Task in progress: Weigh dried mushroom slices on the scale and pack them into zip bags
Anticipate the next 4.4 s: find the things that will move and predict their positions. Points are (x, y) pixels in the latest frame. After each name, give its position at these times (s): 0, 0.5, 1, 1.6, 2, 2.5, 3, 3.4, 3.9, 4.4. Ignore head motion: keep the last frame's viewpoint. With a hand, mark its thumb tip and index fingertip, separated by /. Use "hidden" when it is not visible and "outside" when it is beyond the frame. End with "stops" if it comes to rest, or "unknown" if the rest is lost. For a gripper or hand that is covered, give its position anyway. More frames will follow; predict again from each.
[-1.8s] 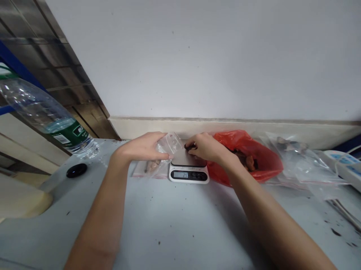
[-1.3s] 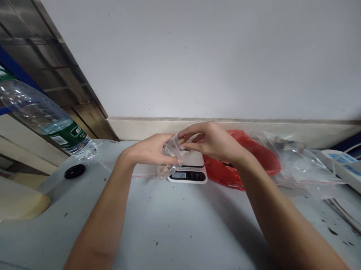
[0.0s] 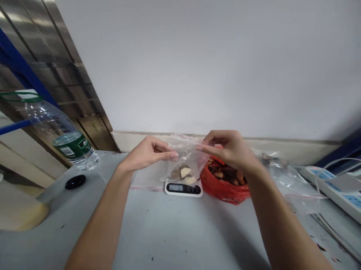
clear zip bag: (184, 161) (182, 159) (187, 164) (187, 164) (188, 164) (189, 164) (200, 165) (309, 135) (283, 168) (283, 168)
dried mushroom slices: (183, 173) (182, 167) (186, 173) (184, 173) (184, 173) (185, 173) (188, 173) (270, 133) (268, 153) (268, 153)
left hand: (181, 155)/(177, 158) (176, 143)/(173, 149) (184, 147)/(182, 153) (181, 146)/(178, 153) (175, 145)/(175, 152) (175, 144)/(174, 152) (204, 142)/(208, 145) (233, 167)/(238, 172) (227, 172)/(230, 179) (207, 168)/(212, 174)
right hand: (192, 147)/(205, 151) (189, 150)/(200, 152) (188, 149)/(194, 156) (193, 151)/(195, 156) (204, 153)/(205, 154) (212, 152)/(212, 155) (205, 166)/(200, 169) (312, 140)/(292, 123) (274, 174)/(264, 156) (225, 180)/(222, 178)

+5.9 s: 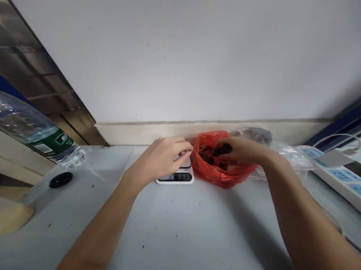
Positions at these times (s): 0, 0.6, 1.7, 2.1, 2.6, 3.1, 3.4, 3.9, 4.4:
clear zip bag: hidden hidden (135, 168) (135, 168) (137, 165) (137, 158) stops
handful of dried mushroom slices: (223, 149) (230, 142) (167, 151) stops
left hand: (187, 151)/(189, 157) (178, 152)/(179, 159) (149, 161)/(154, 153) (145, 178)/(147, 166) (136, 177)/(142, 176) (140, 147)/(146, 141) (137, 154)/(144, 148) stops
right hand: (220, 155)/(214, 154) (222, 149)/(216, 145) (180, 160)/(169, 148) (191, 147)/(186, 146) (197, 146)/(194, 144) (179, 143)/(170, 143) (168, 142)/(165, 139) (169, 143)/(167, 138) (170, 137)/(169, 134)

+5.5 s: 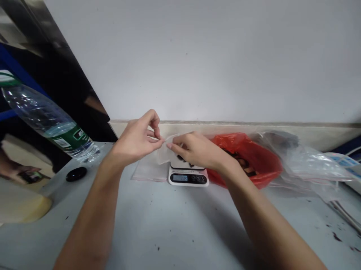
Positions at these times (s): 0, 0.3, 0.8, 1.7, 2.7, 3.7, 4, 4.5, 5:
clear zip bag: (162, 152) (169, 146) (159, 148) (160, 157) (166, 162) (156, 155) (157, 156) (163, 160) (166, 150)
handful of dried mushroom slices: (185, 159) (185, 159) (185, 159) (187, 154) (190, 150) (149, 164) (148, 167) (154, 173) (162, 162)
left hand: (167, 139)/(155, 130) (183, 168)/(182, 122) (163, 155)/(167, 132) (166, 165)/(171, 145) (183, 164)/(184, 147) (169, 151)/(162, 131) (169, 153)/(164, 133) (179, 164)/(177, 152) (179, 151)/(176, 128)
right hand: (169, 146)/(178, 157) (175, 146)/(177, 146) (185, 152)/(187, 139) (192, 165)/(185, 158) (194, 150)/(176, 149) (173, 161)/(168, 146) (185, 161)/(177, 160) (193, 150)/(181, 149) (190, 145)/(178, 141)

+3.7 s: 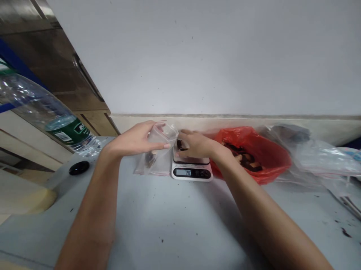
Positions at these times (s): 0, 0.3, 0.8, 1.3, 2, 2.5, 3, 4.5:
clear zip bag: (159, 149) (159, 149) (165, 154) (169, 143) (194, 145) (196, 144) (197, 149) (319, 126)
handful of dried mushroom slices: (151, 157) (151, 160) (156, 166) (164, 156) (193, 158) (194, 155) (197, 156) (258, 135)
left hand: (172, 145)/(164, 124) (172, 147)/(166, 126) (182, 158)/(180, 146) (182, 144)/(179, 121) (190, 132)/(182, 128) (189, 128)/(185, 135) (193, 132)/(191, 144) (266, 134)/(264, 136)
right hand: (176, 155)/(170, 140) (187, 156)/(179, 155) (196, 144)/(184, 143) (194, 138)/(182, 134) (191, 129)/(209, 132) (202, 132)/(199, 122) (192, 136)/(204, 144) (302, 115)/(270, 112)

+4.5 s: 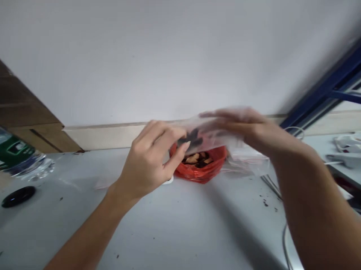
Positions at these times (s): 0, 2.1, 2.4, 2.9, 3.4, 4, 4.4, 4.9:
clear zip bag: (212, 131) (237, 143) stops
handful of dried mushroom slices: (192, 140) (236, 131) stops
handful of dried mushroom slices: hidden (194, 155) (200, 146) (161, 131) (149, 154) (150, 157) stops
left hand: (183, 140)/(186, 141) (167, 159)/(172, 162) (157, 158)/(161, 158) (135, 163)/(140, 154) (134, 169)/(141, 158) (134, 164)/(135, 166) (131, 164)/(134, 165) (132, 166)/(134, 168)
right hand: (210, 123)/(195, 121) (197, 156)/(190, 161) (203, 149)/(194, 153) (162, 137)/(156, 138) (153, 152)/(144, 155) (157, 148)/(152, 148) (162, 151)/(158, 148) (157, 154)/(158, 146)

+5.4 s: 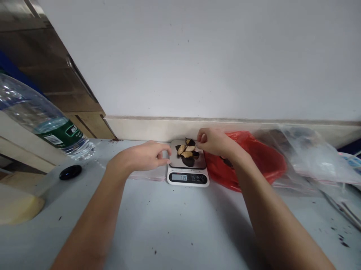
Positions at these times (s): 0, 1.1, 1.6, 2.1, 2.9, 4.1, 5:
clear zip bag: (149, 173) (149, 173) (149, 173) (152, 167) (155, 153) (175, 144) (160, 153)
dried mushroom slice: (190, 143) (199, 137) (195, 138) (208, 141) hidden hidden hidden
left hand: (170, 160)/(169, 162) (165, 159)/(165, 159) (163, 162)/(159, 167) (151, 183)/(156, 173) (153, 149)/(158, 139) (181, 162)/(183, 118) (162, 165)/(163, 145)
right hand: (199, 147)/(196, 143) (200, 136)/(196, 132) (198, 138)/(192, 135) (212, 142)/(201, 136) (185, 148)/(173, 144) (185, 144)/(172, 135) (179, 162)/(173, 146)

